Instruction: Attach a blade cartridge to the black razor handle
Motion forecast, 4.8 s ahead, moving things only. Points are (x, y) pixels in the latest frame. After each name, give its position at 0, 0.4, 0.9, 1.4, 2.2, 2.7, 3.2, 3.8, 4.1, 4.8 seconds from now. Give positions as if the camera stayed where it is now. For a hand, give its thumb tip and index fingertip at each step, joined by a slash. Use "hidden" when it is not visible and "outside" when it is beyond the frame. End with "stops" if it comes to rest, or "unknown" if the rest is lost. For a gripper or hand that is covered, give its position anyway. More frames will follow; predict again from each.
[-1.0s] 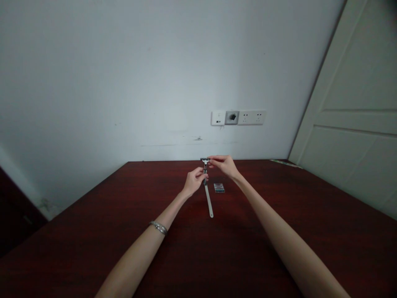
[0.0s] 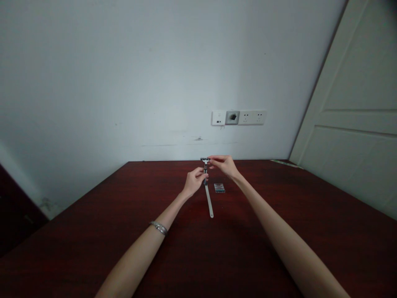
black and silver razor: (206, 171) (205, 172) (204, 172) (205, 172) (205, 173) (203, 171) (195, 165) (198, 167) (198, 176) (199, 191)
left hand: (208, 175)/(207, 173) (207, 175)/(206, 174) (206, 174)/(207, 174) (206, 174)/(207, 176) (208, 175)/(207, 176) (205, 172)/(205, 172) (196, 165)/(196, 164) (200, 167)/(202, 164) (190, 165)/(192, 170) (178, 162)/(180, 169)
right hand: (209, 161)/(207, 159) (208, 161)/(206, 160) (207, 161)/(206, 160) (208, 161)/(206, 160) (208, 162)/(205, 161) (211, 158)/(208, 154) (206, 169)/(207, 172) (199, 176)/(202, 182) (198, 185)/(202, 187) (197, 200)/(200, 198)

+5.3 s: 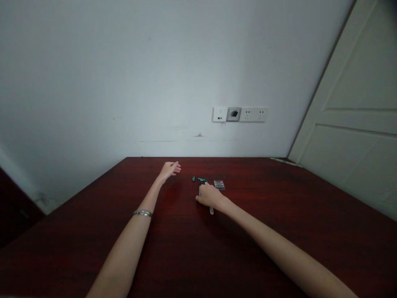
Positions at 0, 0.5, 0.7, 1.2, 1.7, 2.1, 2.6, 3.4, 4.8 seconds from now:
green blade cartridge: (194, 179) (194, 179) (194, 179) (194, 179) (194, 177) (194, 175) (211, 167) (212, 168) (205, 171)
left hand: (180, 161)/(180, 167) (180, 162)/(181, 168) (180, 163)/(181, 168) (189, 178)/(191, 169) (194, 181)/(198, 172) (196, 178)/(197, 167) (209, 173)/(212, 154) (209, 172)/(211, 159) (201, 172)/(202, 173)
right hand: (198, 197)/(201, 195) (196, 197)/(200, 196) (196, 197)/(199, 198) (213, 172)/(218, 178) (222, 169)/(224, 174) (222, 168)/(224, 173) (216, 168)/(215, 170) (212, 167)/(212, 169) (209, 173)/(206, 172)

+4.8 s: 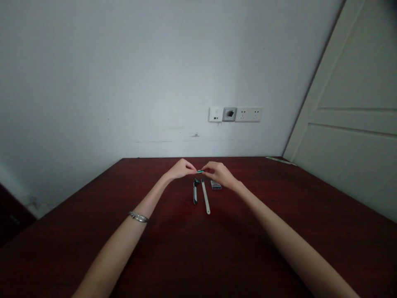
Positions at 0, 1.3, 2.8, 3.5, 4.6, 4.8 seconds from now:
green blade cartridge: (200, 171) (216, 182) (215, 183) (213, 183) (208, 176) (209, 177)
left hand: (196, 172)/(198, 173) (193, 171)/(194, 172) (194, 173)/(195, 173) (195, 174)/(196, 174) (205, 174)/(205, 178) (209, 175)/(208, 180)
right hand: (204, 173)/(202, 172) (220, 184)/(219, 184) (218, 184)/(217, 184) (217, 185)/(215, 184) (213, 176)/(211, 177) (210, 175)/(207, 177)

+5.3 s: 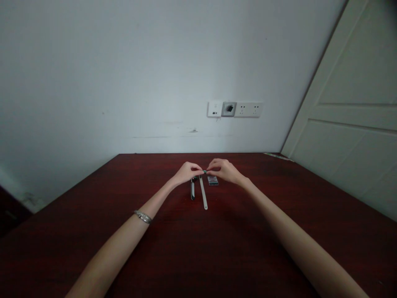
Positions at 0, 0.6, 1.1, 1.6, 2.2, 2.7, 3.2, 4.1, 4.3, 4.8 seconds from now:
black and silver razor: (193, 187) (193, 187) (193, 187) (193, 187) (193, 187) (193, 187) (193, 187) (193, 187) (196, 176) (207, 167)
green blade cartridge: (205, 172) (212, 175) (213, 179) (212, 179) (212, 179) (212, 179) hidden hidden hidden hidden
left hand: (204, 173)/(203, 173) (202, 171)/(201, 169) (202, 171)/(202, 173) (203, 172)/(203, 173) (202, 171)/(202, 173) (201, 171)/(201, 173) (194, 180)/(191, 182) (195, 183)/(192, 180) (197, 172)/(193, 172) (208, 163)/(204, 165)
right hand: (208, 173)/(207, 172) (216, 176)/(215, 176) (217, 180)/(217, 180) (217, 179)/(216, 179) (218, 178)/(215, 179) (218, 177)/(215, 179) (218, 174)/(215, 176) (211, 175)/(208, 177) (204, 172)/(207, 177) (206, 175)/(213, 179)

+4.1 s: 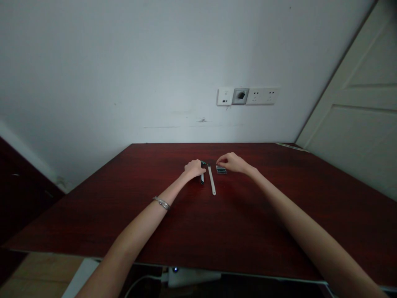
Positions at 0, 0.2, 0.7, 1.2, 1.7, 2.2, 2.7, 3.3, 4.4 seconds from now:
black and silver razor: (202, 174) (205, 163) (217, 155) (258, 153) (283, 167) (282, 167) (290, 164) stops
white toothbrush: (212, 180) (212, 180) (212, 180) (212, 180) (212, 180) (212, 180) (213, 181) (222, 165) (300, 162)
left hand: (204, 170)/(201, 168) (206, 161)/(202, 160) (217, 152)/(212, 154) (228, 157)/(223, 159) (220, 161)/(216, 164) (213, 166)/(210, 168) (214, 175)/(211, 174) (222, 162)/(218, 163) (228, 164)/(224, 160)
right hand: (220, 163)/(217, 165) (213, 160)/(216, 165) (215, 163)/(222, 167) (256, 163)/(260, 168) (284, 175)/(289, 180) (279, 171)/(290, 179) (251, 173)/(258, 179) (227, 175)/(235, 181) (295, 169)/(298, 174)

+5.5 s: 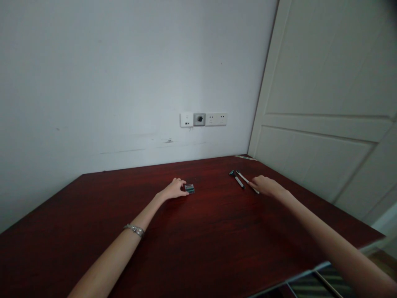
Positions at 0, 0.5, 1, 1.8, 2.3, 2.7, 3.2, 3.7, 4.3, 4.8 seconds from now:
clear blade cartridge case: (189, 189) (201, 192) (211, 195) (239, 183) (251, 178) (250, 179) (248, 180) (248, 180) (248, 180) hidden
left hand: (189, 194)/(188, 186) (199, 199)/(197, 189) (210, 203)/(207, 191) (195, 189)/(193, 184) (188, 189)/(187, 185) (164, 190)/(164, 185) (158, 193)/(157, 186) stops
right hand: (248, 183)/(254, 187) (220, 197)/(216, 182) (216, 203)/(213, 194) unknown

